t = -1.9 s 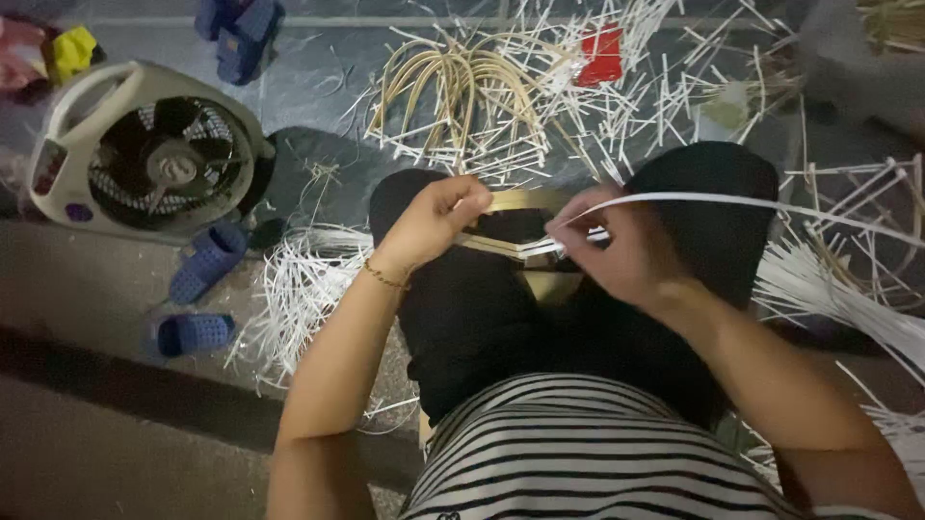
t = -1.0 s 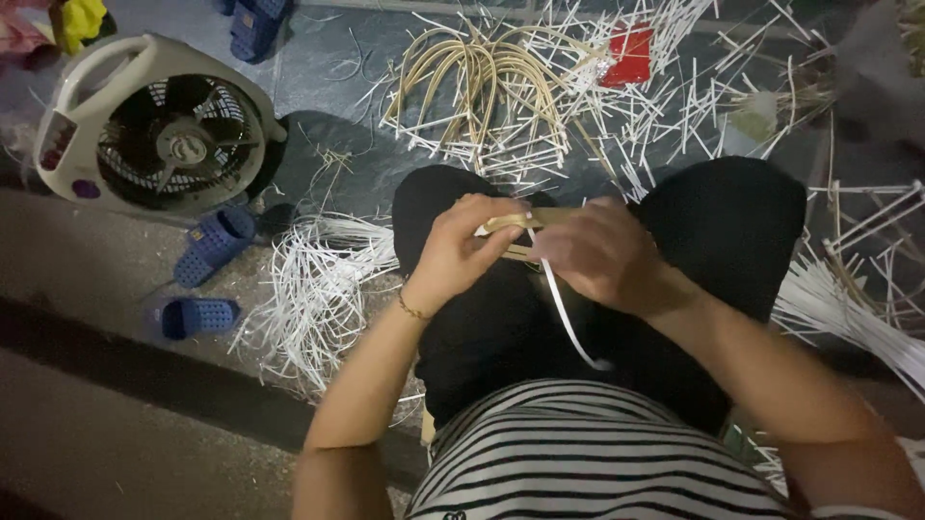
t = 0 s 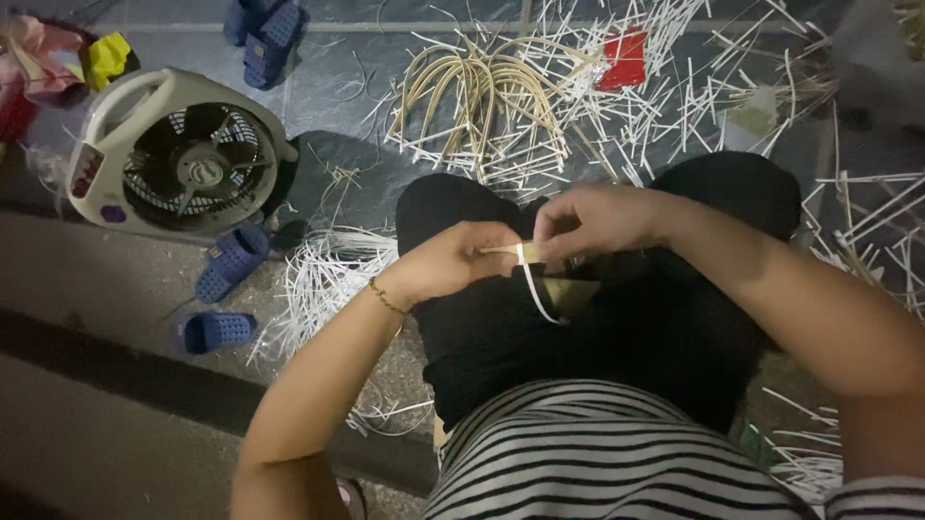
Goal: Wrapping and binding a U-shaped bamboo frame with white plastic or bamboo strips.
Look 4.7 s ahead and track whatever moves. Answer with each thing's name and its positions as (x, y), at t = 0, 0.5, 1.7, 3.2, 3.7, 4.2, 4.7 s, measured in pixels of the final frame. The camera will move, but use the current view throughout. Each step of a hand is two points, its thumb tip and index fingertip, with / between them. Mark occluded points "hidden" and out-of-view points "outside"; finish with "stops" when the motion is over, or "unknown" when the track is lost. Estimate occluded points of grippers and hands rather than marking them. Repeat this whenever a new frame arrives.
U-shaped bamboo frame: (535, 254) (533, 227) (557, 240) (554, 230) (545, 246) (549, 236) (609, 195)
white binding strip: (533, 289) (532, 270) (531, 229) (532, 266) (539, 239) (533, 222) (543, 214)
left hand: (516, 268)/(523, 262) (510, 222)/(514, 226) (523, 259)/(527, 233) (519, 246)/(523, 226) (528, 264)/(530, 243) (504, 236)/(524, 209) (498, 207)/(519, 203)
right hand: (543, 261)/(546, 258) (537, 265)/(521, 257) (524, 209)/(555, 223) (545, 275)/(529, 274) (536, 214)/(537, 211) (549, 187)/(544, 176) (578, 237)/(572, 243)

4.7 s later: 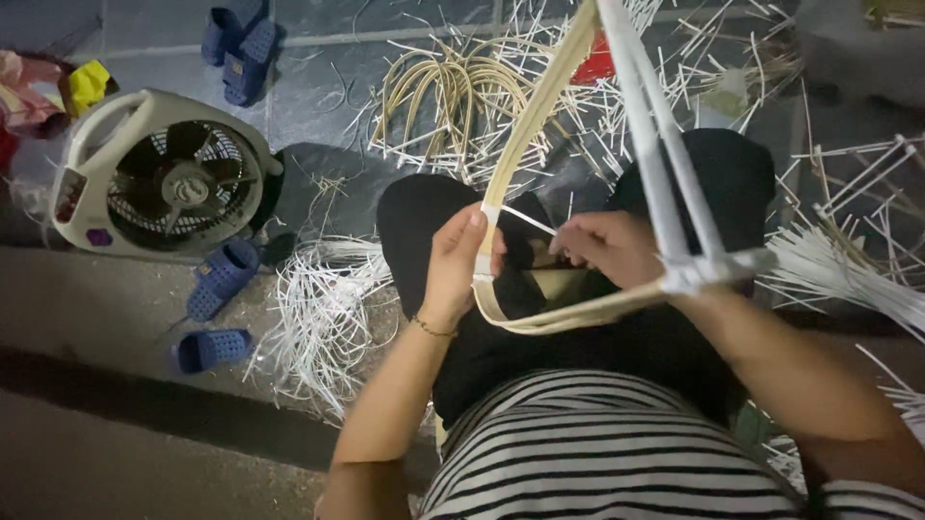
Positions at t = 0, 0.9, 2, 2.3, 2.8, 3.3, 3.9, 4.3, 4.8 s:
U-shaped bamboo frame: (585, 195) (619, 197) (537, 176) (524, 167) (555, 165) (551, 156) (625, 186) (477, 141) (488, 141)
white binding strip: (523, 218) (535, 216) hidden hidden hidden hidden (554, 209) (544, 248) (562, 233)
left hand: (478, 214)/(498, 209) (518, 225)/(538, 220) (517, 227)/(535, 229) (514, 225)/(533, 238) (532, 225)/(547, 215) (525, 219)/(542, 226) (534, 213)/(557, 209) (529, 204)/(554, 203) (558, 212)/(567, 207)
right hand: (559, 239)/(555, 245) (541, 213)/(548, 204) (549, 216)/(551, 202) (548, 208)/(560, 201) (549, 204)/(560, 179) (550, 211)/(558, 196) (548, 257)/(562, 226) (582, 283)/(584, 257) (568, 282)/(567, 270)

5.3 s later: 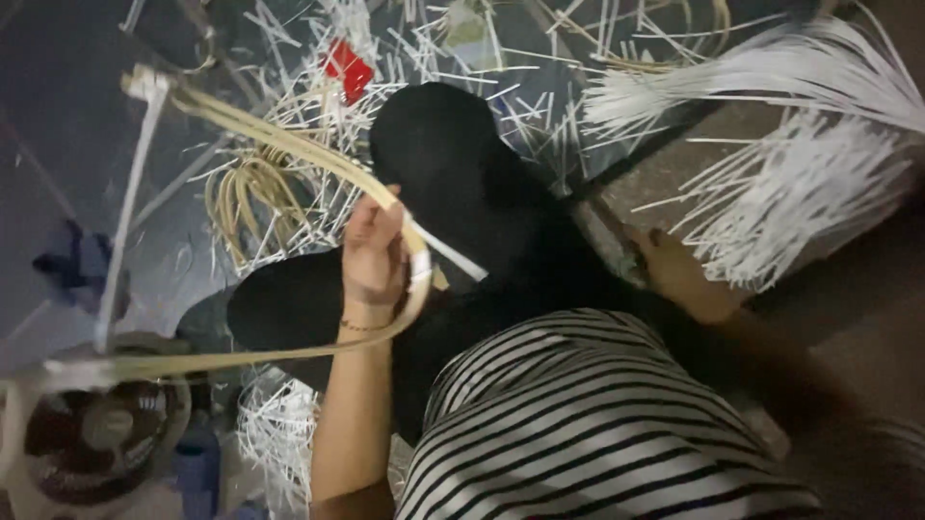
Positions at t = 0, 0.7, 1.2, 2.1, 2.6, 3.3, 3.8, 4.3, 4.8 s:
U-shaped bamboo frame: (260, 238) (285, 234) (315, 242) (320, 208) (297, 226) (328, 229) (323, 243) (365, 268) (323, 317)
white binding strip: (445, 250) (474, 214) (492, 210) hidden hidden hidden hidden hidden hidden
green-handled scissors: (614, 238) (626, 233) (583, 257) (634, 249) (619, 240) (619, 240) (619, 240) hidden hidden
white binding strip: hidden hidden hidden hidden hidden (694, 282) (660, 198) (467, 71) (437, 257)
left hand: (394, 208)/(399, 196) (411, 194)/(418, 204) (426, 194)/(431, 199) (300, 239)/(331, 241) (263, 263)/(245, 249) (272, 257)/(280, 247) (266, 285)/(266, 275) (303, 296)/(312, 307) (313, 336)/(300, 316)
right hand: (641, 263)/(633, 222) (638, 255)/(641, 219) (564, 290)/(573, 236) (657, 259)/(668, 259) (691, 240)/(695, 250) (705, 261)/(717, 262) (657, 198)/(650, 205) (433, 152)/(428, 148) (364, 305)/(358, 298)

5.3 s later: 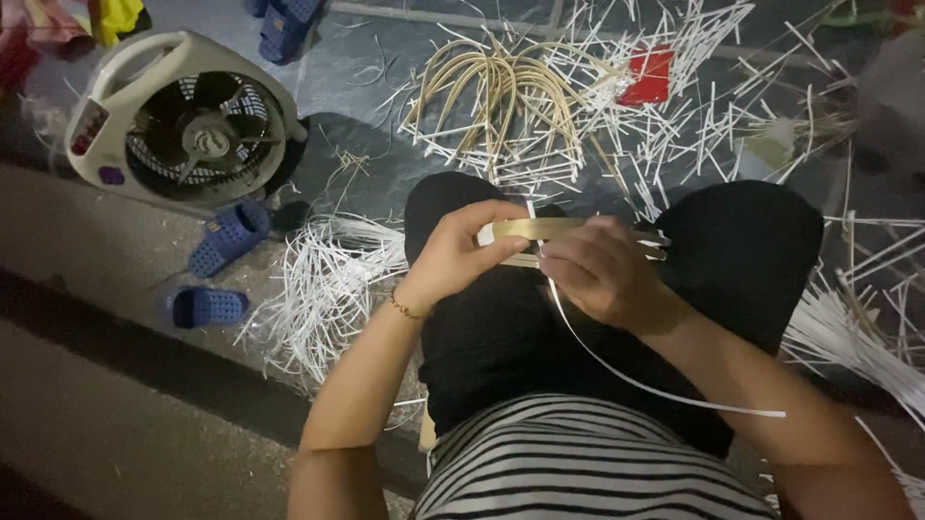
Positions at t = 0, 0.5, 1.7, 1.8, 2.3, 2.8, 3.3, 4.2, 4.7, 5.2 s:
U-shaped bamboo frame: (546, 237) (561, 247) (560, 230) (558, 232) (556, 245) (552, 233) (558, 245) (558, 247) (605, 208) (626, 184)
white binding strip: (614, 368) (542, 211) (541, 317) (548, 327) (535, 146) (534, 271) (539, 138) (553, 170) (471, 166) (577, 212)
left hand: (523, 245)/(525, 221) (532, 254)/(529, 233) (526, 237)/(532, 216) (528, 239)/(533, 216) (535, 265)/(531, 227) (523, 245)/(528, 224) (536, 261)/(535, 232) (537, 262)/(538, 236) (480, 174)/(487, 151) (526, 209)/(550, 211)
right hand: (545, 273)/(543, 266) (536, 192)/(548, 191) (544, 285)/(535, 280) (543, 290)/(543, 280) (529, 200)/(544, 215) (546, 276)/(526, 268) (530, 193)/(553, 203) (545, 208)/(555, 212) (773, 76)/(738, 77) (586, 233)/(576, 223)

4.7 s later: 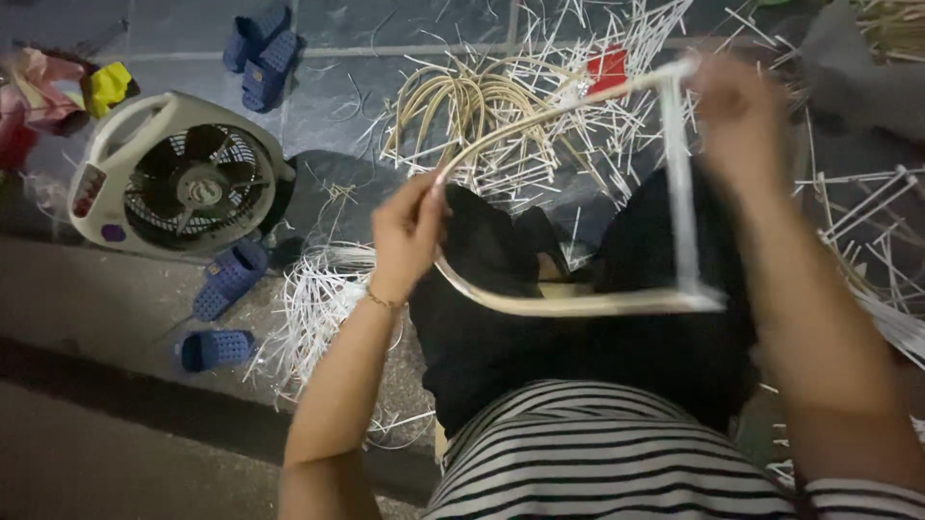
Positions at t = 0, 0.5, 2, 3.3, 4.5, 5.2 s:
U-shaped bamboo frame: (571, 209) (588, 185) (576, 170) (579, 161) (496, 187) (497, 151)
green-handled scissors: hidden hidden hidden hidden (736, 388) (720, 359)
white binding strip: (439, 185) (545, 217) hidden hidden (660, 268) (621, 238)
left hand: (448, 191)/(453, 169) (498, 220)/(522, 219) (527, 225)/(550, 226) (540, 225)/(559, 222) (614, 209)/(623, 203) (590, 211)/(596, 209)
right hand: (707, 69)/(676, 73) (555, 236)/(546, 228) (551, 229)/(557, 208) (571, 268)/(561, 253) (727, 417)/(748, 387) (711, 342)/(746, 330)

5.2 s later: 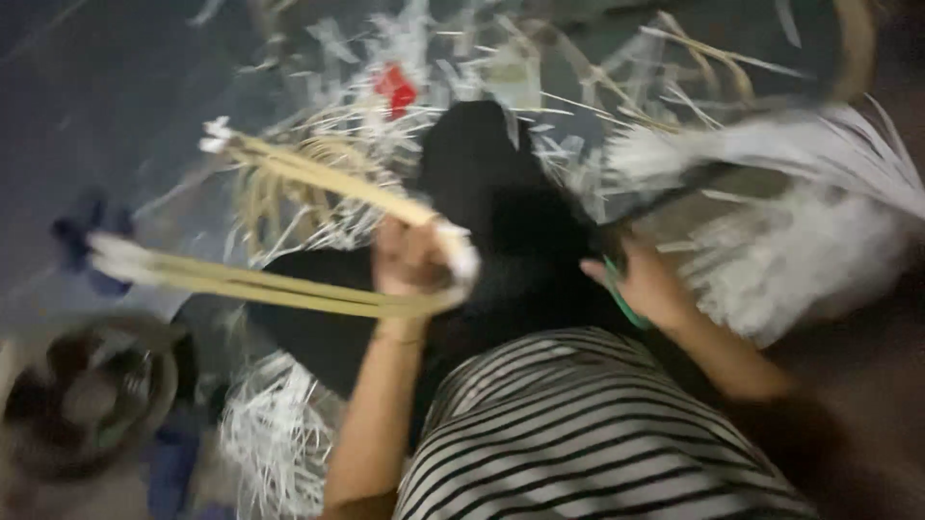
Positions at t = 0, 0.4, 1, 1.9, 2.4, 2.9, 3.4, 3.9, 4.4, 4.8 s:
U-shaped bamboo frame: (296, 231) (360, 180) (423, 245) (398, 244) (410, 268) (364, 255) (351, 201) hidden hidden hidden
green-handled scissors: (610, 274) (632, 285) (629, 289) hidden hidden hidden hidden hidden hidden hidden
white binding strip: hidden hidden (711, 288) (667, 220) (571, 79) (510, 108) hidden hidden hidden hidden
left hand: (410, 231)/(416, 225) (377, 273)/(382, 259) (413, 261)/(407, 244) (360, 248)/(372, 252) (361, 286)/(371, 287) (323, 268)/(342, 262) (287, 266)/(299, 260) (329, 318)/(347, 291) (300, 313)/(311, 308) (353, 265)/(349, 264)
right hand: (585, 269)/(607, 242) (656, 321)/(660, 310) (705, 273)/(715, 288) (633, 251)/(636, 238) (491, 188)/(483, 176) (479, 176)/(466, 178) (418, 213)/(423, 229) outside (568, 197)/(556, 200) (546, 237)/(526, 221)

